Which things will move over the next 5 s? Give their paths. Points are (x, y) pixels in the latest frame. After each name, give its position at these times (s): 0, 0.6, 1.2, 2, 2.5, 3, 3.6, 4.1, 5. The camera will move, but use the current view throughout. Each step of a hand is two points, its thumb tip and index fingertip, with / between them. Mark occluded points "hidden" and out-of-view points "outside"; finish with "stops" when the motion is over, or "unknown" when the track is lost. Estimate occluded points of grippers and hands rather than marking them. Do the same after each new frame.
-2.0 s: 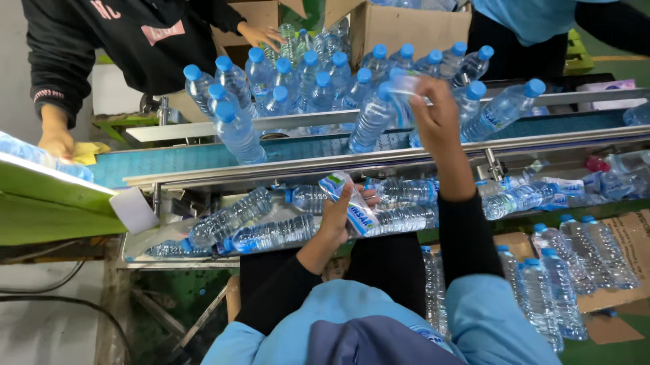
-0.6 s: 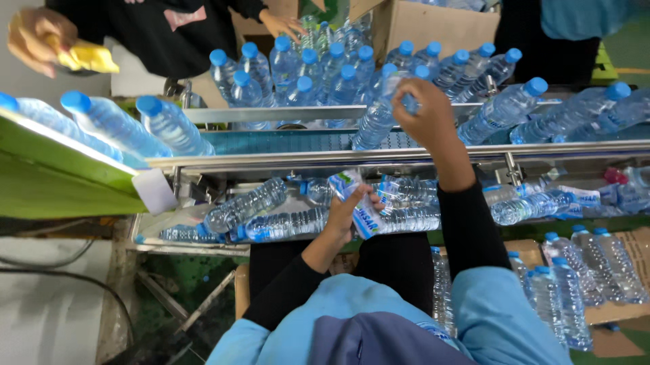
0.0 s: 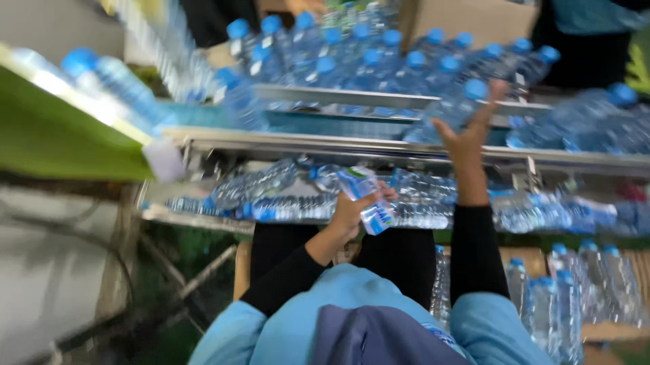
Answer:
stack of blue and white labels: (366, 200) (193, 219) (247, 213) (263, 206) (273, 223) (284, 242) (301, 247) (276, 227) hidden
clear water bottle with blue cap: (256, 185) (256, 185) (239, 175) (235, 161) stops
clear water bottle with blue cap: (291, 209) (295, 211) (292, 191) (271, 164) stops
clear water bottle with blue cap: (333, 177) (333, 177) (333, 177) (348, 184) (265, 208) (247, 199) (235, 196) stops
clear water bottle with blue cap: (420, 214) (420, 214) (420, 214) (420, 214) (420, 214) (420, 214) (417, 211) (292, 206) (271, 196)
clear water bottle with blue cap: (425, 188) (425, 188) (425, 188) (425, 188) (425, 188) (425, 188) (425, 188) (425, 188) (437, 221)
left hand: (383, 195)/(383, 183) (212, 210)/(205, 209) (247, 171)/(222, 165) (270, 217)/(264, 216) (323, 218)/(314, 205) (286, 243)/(286, 230) (299, 253)/(306, 234) (284, 229)/(269, 205) (351, 216)/(342, 200)
right hand: (434, 113)/(498, 83) (272, 233)/(264, 203) (292, 200)/(303, 168) (342, 194)/(338, 166) (268, 226)/(266, 191) (260, 218)/(260, 179) (411, 223)/(405, 192) (293, 197)/(278, 203) (465, 235)/(462, 207)

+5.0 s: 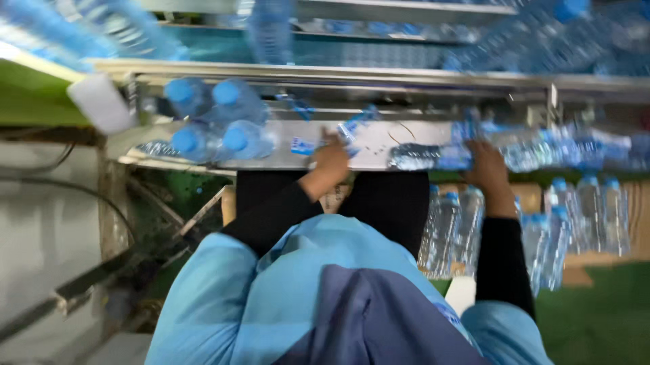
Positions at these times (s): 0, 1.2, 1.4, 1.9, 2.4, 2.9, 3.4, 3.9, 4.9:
stack of blue and white labels: hidden hidden (297, 176) (258, 193) (306, 173) (344, 162) (334, 164) (343, 146) (365, 103)
clear water bottle with blue cap: (437, 157) (288, 106) (287, 109) (291, 107) (284, 106) stops
clear water bottle with blue cap: hidden hidden hidden hidden (183, 12) (183, 12) (183, 12) (365, 19) (353, 115)
clear water bottle with blue cap: hidden hidden hidden hidden (242, 12) (242, 12) (242, 12) (242, 12) (400, 109)
left hand: (342, 155)/(333, 137) (357, 160)/(362, 148) (307, 169)/(311, 160) (263, 180)/(264, 164) (319, 155)/(309, 149) (353, 146)/(364, 139) (347, 151)/(351, 142) (394, 1)/outside (382, 103)/(378, 88)
right hand: (466, 171)/(465, 140) (306, 126)/(285, 78) (289, 132)/(280, 78) (290, 128)/(297, 70) (316, 162)/(320, 156) outside/(508, 1) (479, 28)/outside (430, 23)/outside (398, 111)/(422, 92)

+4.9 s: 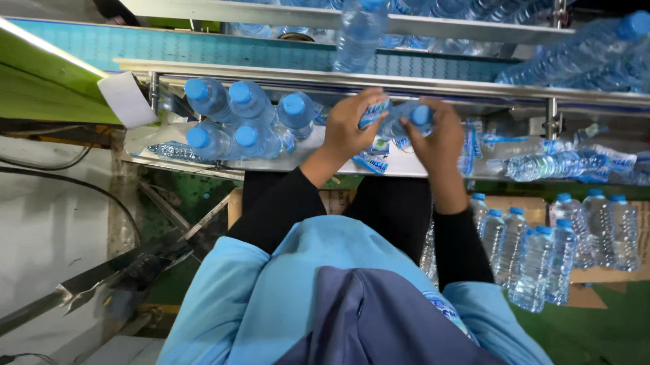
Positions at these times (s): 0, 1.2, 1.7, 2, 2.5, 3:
stack of blue and white labels: (373, 112) (267, 194) (247, 195) (249, 192) (240, 182) (199, 183)
left hand: (389, 113)/(386, 98) (267, 173)/(272, 171) (251, 180)/(250, 173) (258, 169)/(255, 169) (250, 167)/(248, 166) (215, 171)/(182, 154)
right hand: (404, 122)/(427, 105) (273, 139)/(270, 137) (252, 152)/(262, 103) (250, 168)/(269, 117) (246, 204)/(248, 196) (213, 148)/(175, 115)

